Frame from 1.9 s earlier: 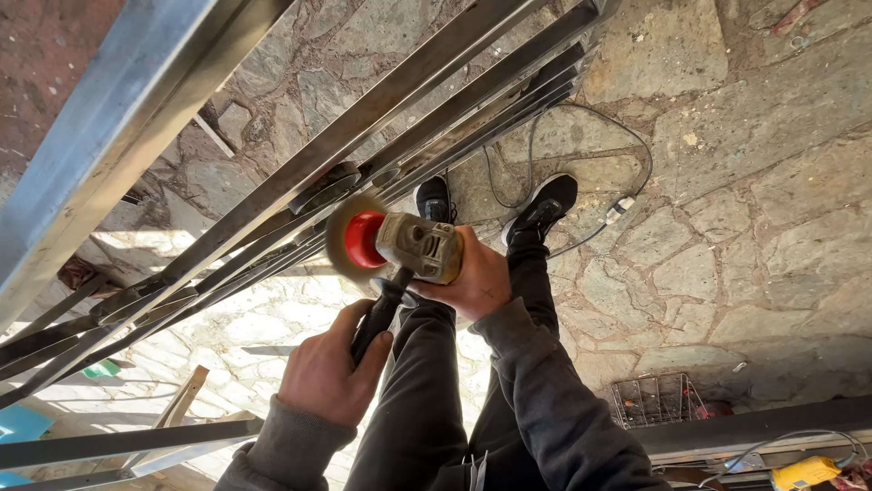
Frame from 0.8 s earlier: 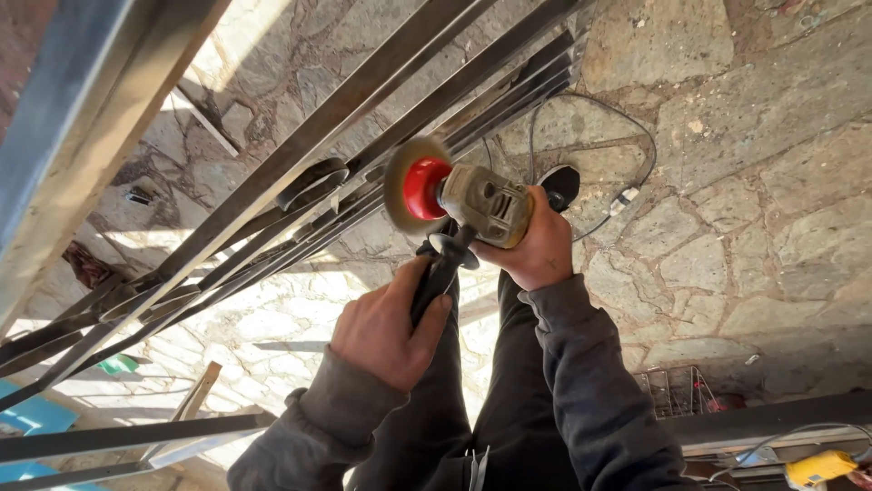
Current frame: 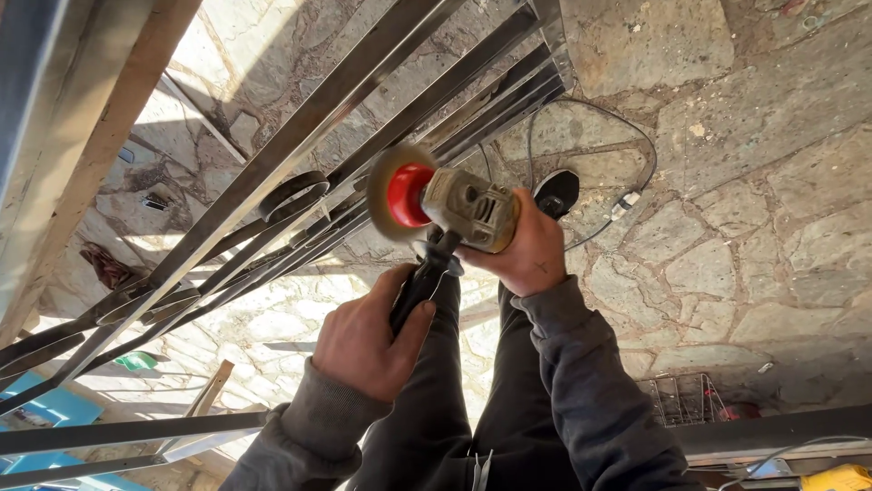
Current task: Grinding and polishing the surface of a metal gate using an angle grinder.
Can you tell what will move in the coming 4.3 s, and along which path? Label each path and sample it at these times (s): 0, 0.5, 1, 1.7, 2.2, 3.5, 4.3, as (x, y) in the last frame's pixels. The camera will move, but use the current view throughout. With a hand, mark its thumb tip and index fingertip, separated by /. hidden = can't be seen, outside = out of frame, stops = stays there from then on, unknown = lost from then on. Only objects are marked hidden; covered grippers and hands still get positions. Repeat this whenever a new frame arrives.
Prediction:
angle grinder with red wire cup brush: (463, 209) (455, 215) (460, 206) (471, 202) (492, 191) (510, 206) (509, 211)
left hand: (428, 309)/(410, 267) (430, 339)/(405, 285) (432, 356)/(431, 273) (435, 344)/(447, 302) (452, 326)/(463, 285) (469, 347)/(478, 310) (466, 355)/(476, 305)
right hand: (452, 251)/(497, 208) (454, 258)/(497, 205) (458, 247)/(490, 198) (463, 244)/(499, 196) (478, 239)/(515, 185) (498, 251)/(533, 205) (502, 256)/(533, 211)

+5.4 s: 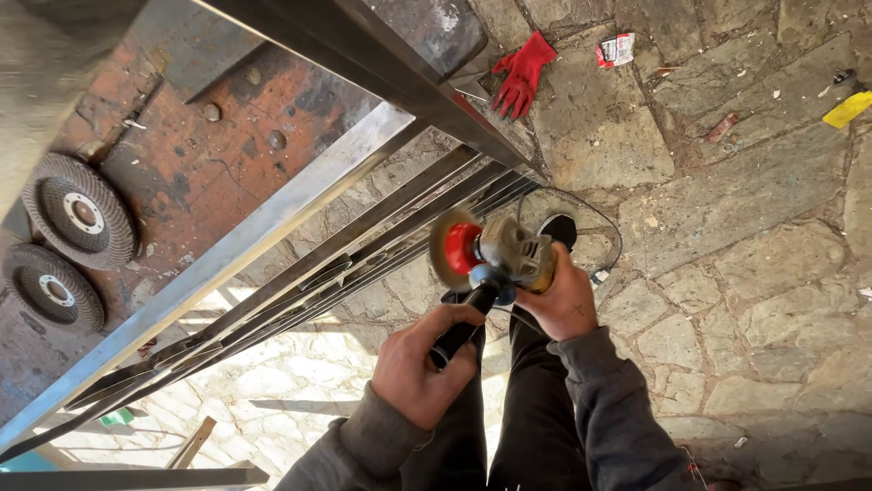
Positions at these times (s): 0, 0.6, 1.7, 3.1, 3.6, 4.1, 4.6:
angle grinder with red wire cup brush: (508, 252) (537, 235) (510, 239) (531, 218) (540, 213) stops
left hand: (467, 351)/(475, 317) (492, 332)/(503, 300) (475, 329)/(481, 297) (492, 312)/(503, 278) (495, 305)/(507, 275) stops
right hand: (500, 289)/(532, 252) (522, 272)/(557, 234) (496, 277)/(524, 246) (512, 261)/(548, 227) (519, 254)/(553, 219) (523, 255)/(558, 217) (526, 254)/(562, 212)

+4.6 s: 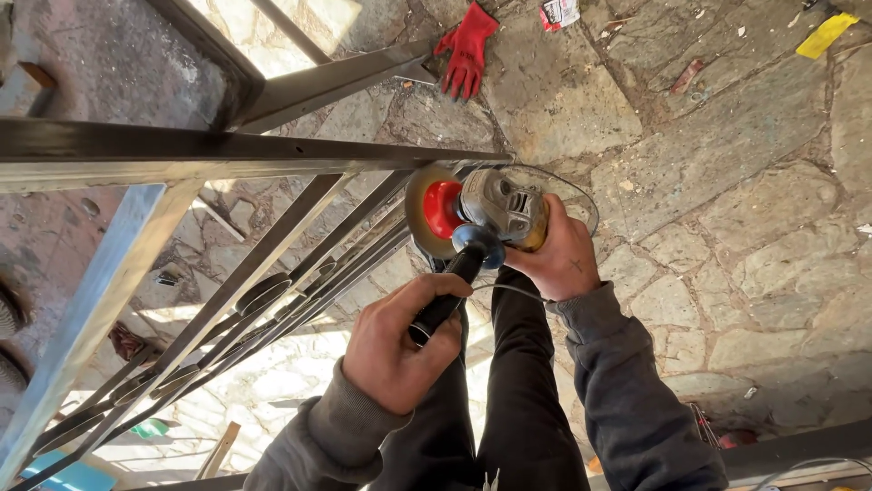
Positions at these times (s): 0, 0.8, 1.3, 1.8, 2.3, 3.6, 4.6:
angle grinder with red wire cup brush: (497, 209) (487, 219) (496, 219) (486, 228) (510, 219) (398, 277) (405, 264)
left hand: (447, 327)/(461, 290) (448, 326)/(458, 292) (440, 329)/(454, 294) (464, 359)/(465, 308) (458, 341)/(463, 297) (314, 383)/(327, 345) (312, 380)/(317, 341)
right hand: (491, 250)/(527, 199) (483, 258)/(513, 219) (484, 259)/(523, 219) (487, 266)/(516, 227) (510, 258)/(547, 224) (424, 297)/(454, 270) (437, 285)/(472, 254)

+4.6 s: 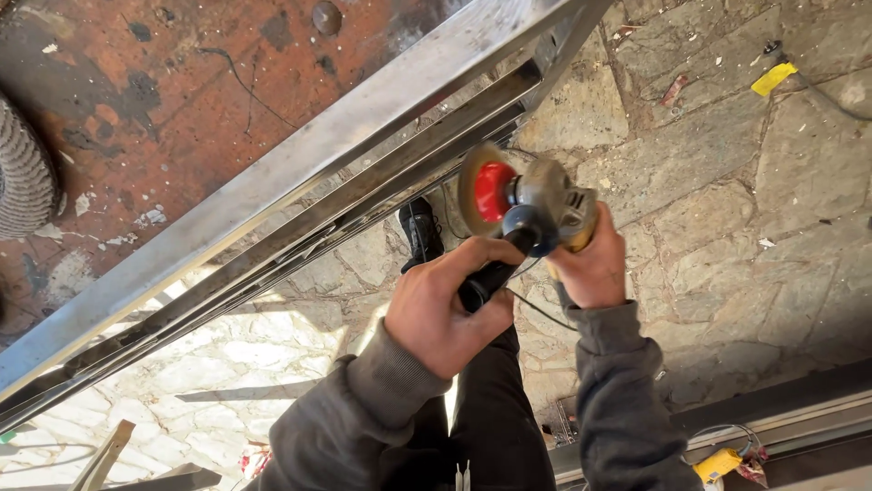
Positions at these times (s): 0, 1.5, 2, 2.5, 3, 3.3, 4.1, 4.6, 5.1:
angle grinder with red wire cup brush: (548, 200) (384, 276) (388, 256) (376, 267) (321, 294) (345, 282) (470, 228) (412, 262) (507, 204)
left hand: (503, 296)/(511, 254) (340, 376)/(329, 342) (332, 364)/(319, 334) (317, 361)/(299, 335) (269, 382)/(249, 358) (286, 373)/(266, 353) (444, 299)/(424, 280) (407, 324)/(390, 312) (482, 272)/(460, 257)
right hand: (532, 237)/(562, 212) (389, 311)/(420, 269) (395, 289)/(431, 252) (383, 295)/(416, 260) (333, 314)/(363, 280) (354, 313)/(383, 268) (475, 264)/(510, 213) (424, 297)/(450, 246) (506, 249)/(550, 186)

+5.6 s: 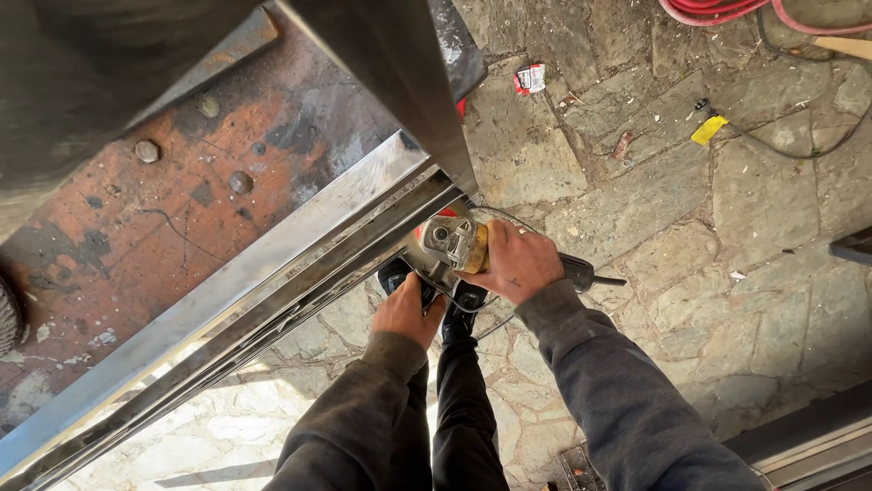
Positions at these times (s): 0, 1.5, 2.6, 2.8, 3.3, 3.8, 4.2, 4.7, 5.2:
angle grinder with red wire cup brush: (459, 241) (427, 267) (445, 253) (457, 255) (460, 251) (449, 250) (426, 259) (463, 250) (473, 243)
left hand: (441, 298)/(422, 292) (412, 319)/(401, 307) (417, 302)/(401, 291) (426, 303)/(407, 297) (431, 299)/(415, 290) (421, 299)/(402, 287) (404, 312)/(389, 302) (427, 299)/(407, 285) (438, 294)/(416, 284)
right hand: (459, 283)/(497, 228) (438, 299)/(469, 250) (443, 290)/(483, 246) (451, 289)/(494, 238) (455, 287)/(498, 246) (444, 287)/(486, 247) (429, 293)/(468, 240) (453, 284)/(500, 240) (464, 279)/(511, 233)

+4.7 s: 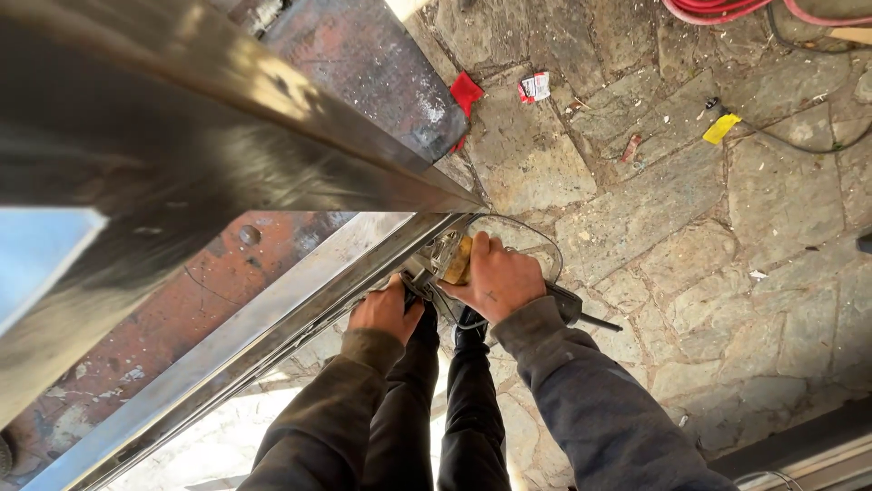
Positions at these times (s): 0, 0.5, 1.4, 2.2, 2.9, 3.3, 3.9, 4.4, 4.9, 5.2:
angle grinder with red wire cup brush: (452, 256) (461, 250) (440, 272) (447, 249) (396, 302) (382, 317) (386, 331) (375, 337) (375, 323) (418, 304)
left hand: (419, 306)/(400, 293) (430, 301)/(409, 292) (414, 325)/(399, 315) (427, 302)/(411, 294) (388, 349)/(370, 345) (384, 363)/(370, 362) (392, 375)/(375, 375) (387, 381)/(371, 381) (379, 374)/(364, 373) (404, 355)/(392, 351)
right hand: (443, 291)/(488, 246) (452, 286)/(498, 239) (439, 308)/(478, 260) (450, 281)/(487, 234) (400, 332)/(423, 290) (392, 343)/(406, 299) (393, 357)/(405, 316) (387, 365)/(392, 322) (388, 349)/(399, 309) (422, 333)/(446, 285)

